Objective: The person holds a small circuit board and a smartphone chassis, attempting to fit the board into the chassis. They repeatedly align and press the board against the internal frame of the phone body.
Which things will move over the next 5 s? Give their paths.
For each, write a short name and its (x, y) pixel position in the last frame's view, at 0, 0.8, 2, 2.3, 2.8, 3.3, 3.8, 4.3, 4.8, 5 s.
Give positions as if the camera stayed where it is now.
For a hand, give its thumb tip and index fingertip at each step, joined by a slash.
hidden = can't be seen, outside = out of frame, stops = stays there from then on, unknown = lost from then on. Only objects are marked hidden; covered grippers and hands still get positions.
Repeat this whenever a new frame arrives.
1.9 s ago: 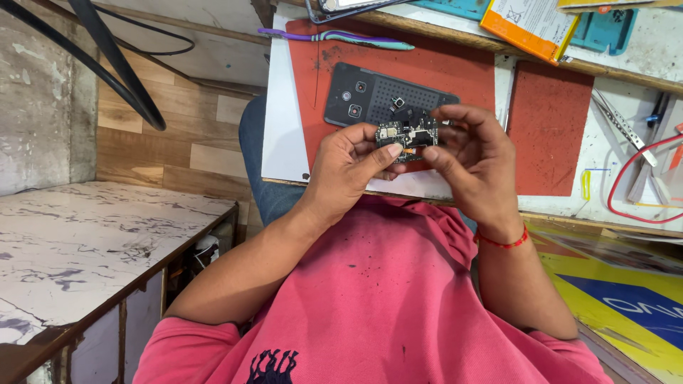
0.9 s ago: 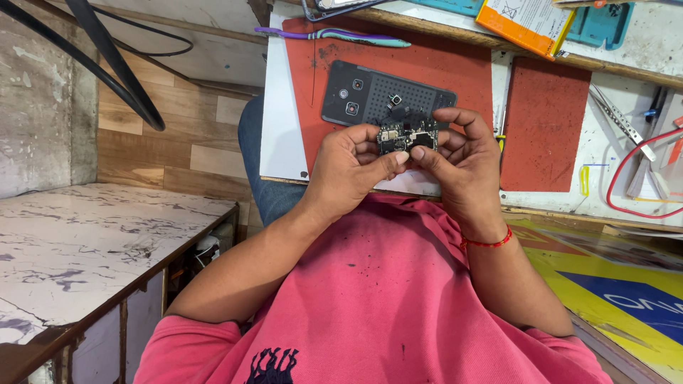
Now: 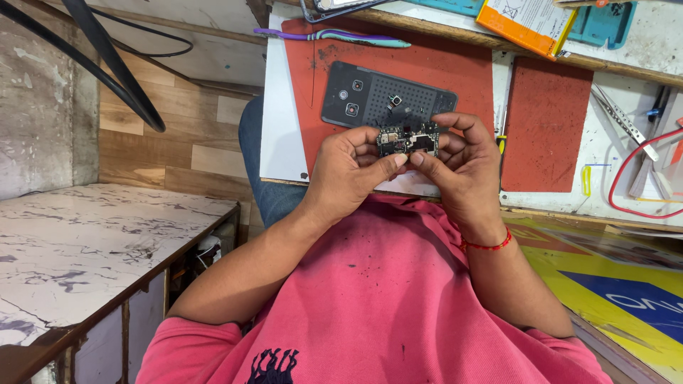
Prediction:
left hand: (399, 157)/(402, 146) (402, 158)/(405, 147) (405, 160)/(407, 148) (399, 154)/(399, 146) (402, 158)/(405, 145) (401, 156)/(405, 143) (380, 134)/(399, 137) stops
right hand: (417, 155)/(435, 118) (417, 155)/(435, 120) (418, 151)/(439, 124) (437, 159)/(444, 122) (414, 160)/(424, 143) (411, 159)/(417, 152) (463, 141)/(473, 136) (469, 138)/(462, 136) (458, 140)/(464, 122) (458, 139)/(457, 134)

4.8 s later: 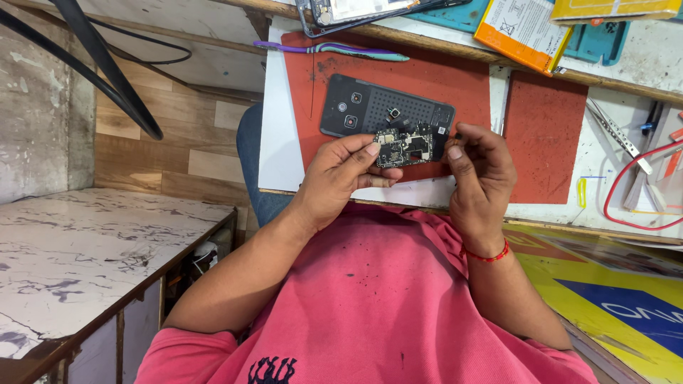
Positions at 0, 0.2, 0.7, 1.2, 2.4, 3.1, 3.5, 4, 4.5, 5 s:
small phone circuit board: (404, 145) (404, 147) (405, 145) (407, 144) (405, 146) (414, 155) (414, 153) (409, 150) (344, 110) (353, 112)
left hand: (374, 144)/(396, 144) (373, 144)/(396, 147) (374, 144)/(395, 146) (378, 148)/(394, 150) (385, 164)/(396, 157) (386, 165)/(389, 142) (390, 166)/(391, 145) (385, 162)/(387, 145) (323, 126)/(323, 111) (334, 129)/(334, 116)
right hand: (454, 150)/(459, 132) (453, 149)/(452, 145) (451, 148)/(459, 126) (412, 168)/(415, 156) (395, 176)/(399, 161) (411, 170)/(426, 126) (414, 168)/(429, 125) (458, 152)/(475, 122) (461, 146)/(467, 134) (394, 118)/(406, 107)

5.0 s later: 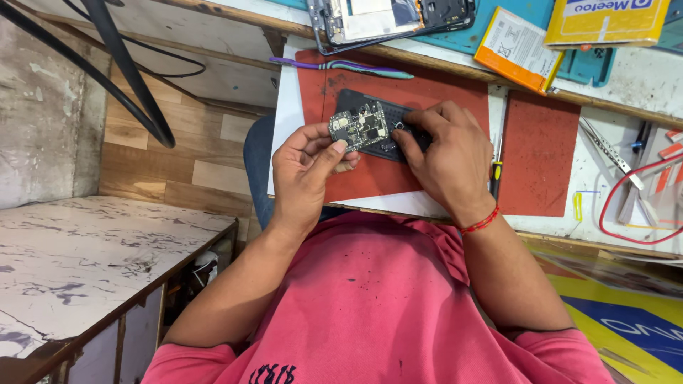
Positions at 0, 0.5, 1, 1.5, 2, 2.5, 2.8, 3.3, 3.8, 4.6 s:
small phone circuit board: (359, 126) (361, 126) (363, 130) (371, 132) (388, 138) (397, 142) (397, 145) (394, 150) stops
tiny square camera module: (399, 125) (406, 127) (413, 129) (430, 128) (412, 154) (398, 159) (400, 161) (402, 165) stops
left hand: (340, 142)/(340, 130) (343, 142)/(343, 130) (344, 145)/(344, 131) (350, 144)/(352, 123) (370, 152)/(373, 133) (382, 161)/(383, 142) (384, 164)/(385, 143) (391, 165)/(377, 140) (392, 168)/(379, 140) (383, 161)/(383, 143)
right hand: (398, 133)/(409, 122) (397, 137)/(405, 129) (432, 127)/(418, 124) (433, 134)/(437, 118) (423, 162)/(420, 150) (410, 164)/(411, 155) (410, 163)/(409, 155) (414, 162)/(421, 144) (413, 165)/(430, 138) (412, 164)/(435, 141)

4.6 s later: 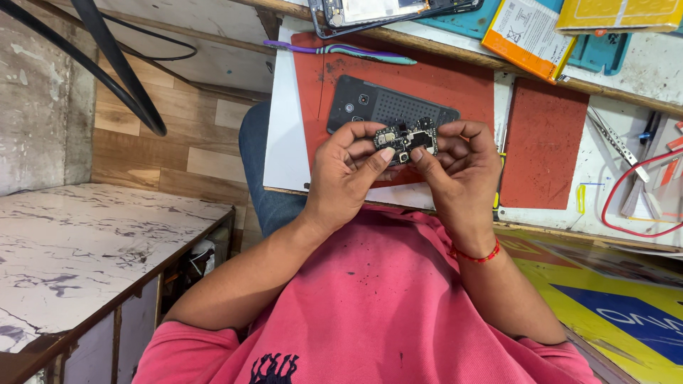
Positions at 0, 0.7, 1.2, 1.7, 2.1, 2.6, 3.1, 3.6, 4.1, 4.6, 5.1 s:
tiny square camera module: (403, 157) hidden hidden (408, 156) (445, 146) (443, 141) (426, 156) (464, 150) (461, 150) (461, 150) (469, 149)
dark hollow phone mid-frame: (386, 10) (386, 10) (386, 10) (386, 10) (386, 10) (386, 10) (386, 10) (386, 10) (386, 10) outside (412, 22)
left hand: (388, 150)/(389, 131) (392, 154)/(385, 128) (396, 155)/(387, 128) (396, 154)/(390, 130) (401, 158)/(396, 121) (394, 156)/(400, 119) (423, 164)/(424, 155) (393, 113)/(391, 110) (373, 112)/(393, 89) (338, 28)/(341, 10) (346, 82)/(346, 60)
right hand: (417, 153)/(443, 130) (420, 157)/(427, 140) (410, 160)/(417, 150) (414, 162)/(422, 158) (450, 153)/(454, 151) (445, 151)/(453, 143) (431, 167)/(447, 153) (463, 157)/(481, 151) (461, 157)/(471, 153) (461, 156)/(472, 152) (470, 154)/(479, 151)

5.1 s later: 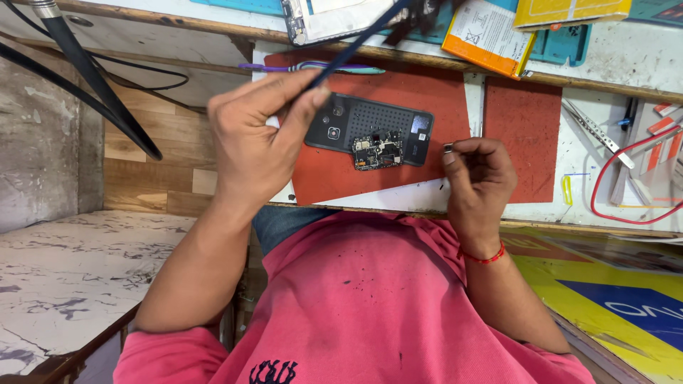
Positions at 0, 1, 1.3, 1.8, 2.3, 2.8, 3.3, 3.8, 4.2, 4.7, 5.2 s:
small phone circuit board: (378, 150) (378, 150) (378, 150) (378, 150) (378, 150) (378, 150) (380, 152) (392, 173) (390, 176) (382, 154) (385, 150)
tiny square camera module: (448, 148) (461, 144) (440, 151) (442, 151) (421, 156) (400, 162) (418, 155) (445, 147) (441, 149) (417, 161) (401, 167)
dark hollow phone mid-frame: (368, 34) (358, 161) (355, 159) (316, 41) (347, 24) stops
left hand: (316, 95)/(314, 74) (316, 144)/(318, 140) (311, 146)/(315, 141) (284, 52)/(292, 42) (322, 63)/(302, 22) (350, 139)/(336, 106) (373, 175)/(373, 125) (378, 184)/(381, 182) (382, 189)/(382, 187) (377, 164)/(372, 149) (384, 168)/(380, 141)
right hand: (450, 153)/(458, 149) (462, 149)/(468, 130) (444, 156)/(439, 141) (438, 156)/(441, 144) (416, 162)/(423, 148) (401, 170)/(405, 157) (416, 163)/(421, 152) (440, 155)/(448, 142) (436, 158)/(446, 145) (418, 168)/(426, 154) (401, 177)/(403, 160)

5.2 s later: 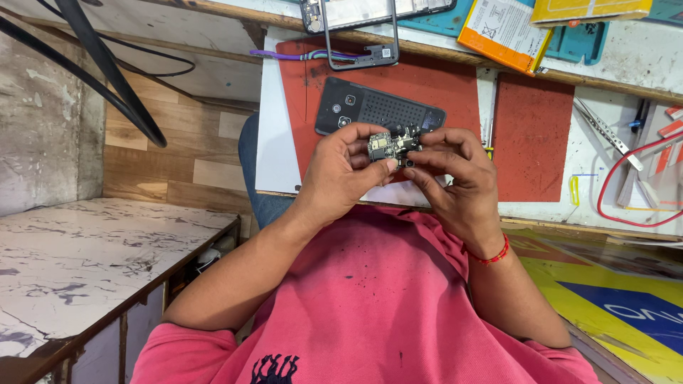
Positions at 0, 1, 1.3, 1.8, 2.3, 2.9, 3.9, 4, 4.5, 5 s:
small phone circuit board: (394, 145) (396, 153) (400, 157) (408, 163) (411, 162) (401, 149) (412, 132) (411, 129) (478, 123) (462, 132)
tiny square camera module: (409, 162) (412, 166) (413, 170) hidden hidden (414, 157) (425, 145) (424, 140) (489, 134) (472, 141)
left hand: (392, 163)/(388, 136) (397, 166)/(389, 134) (400, 170)/(392, 136) (393, 163)/(398, 162) (397, 164)/(405, 157) (382, 144)/(392, 147) (357, 117)/(364, 104) (340, 106)/(348, 95) (330, 124)/(326, 112) (338, 76)/(346, 90)
right hand: (408, 173)/(411, 155) (407, 178)/(416, 152) (407, 177)/(425, 131) (416, 172)/(426, 157) (420, 171)/(438, 149) (431, 167)/(429, 138) (441, 145)/(437, 130) (441, 142)/(436, 127) (503, 137)/(506, 121) (490, 145)/(491, 135)

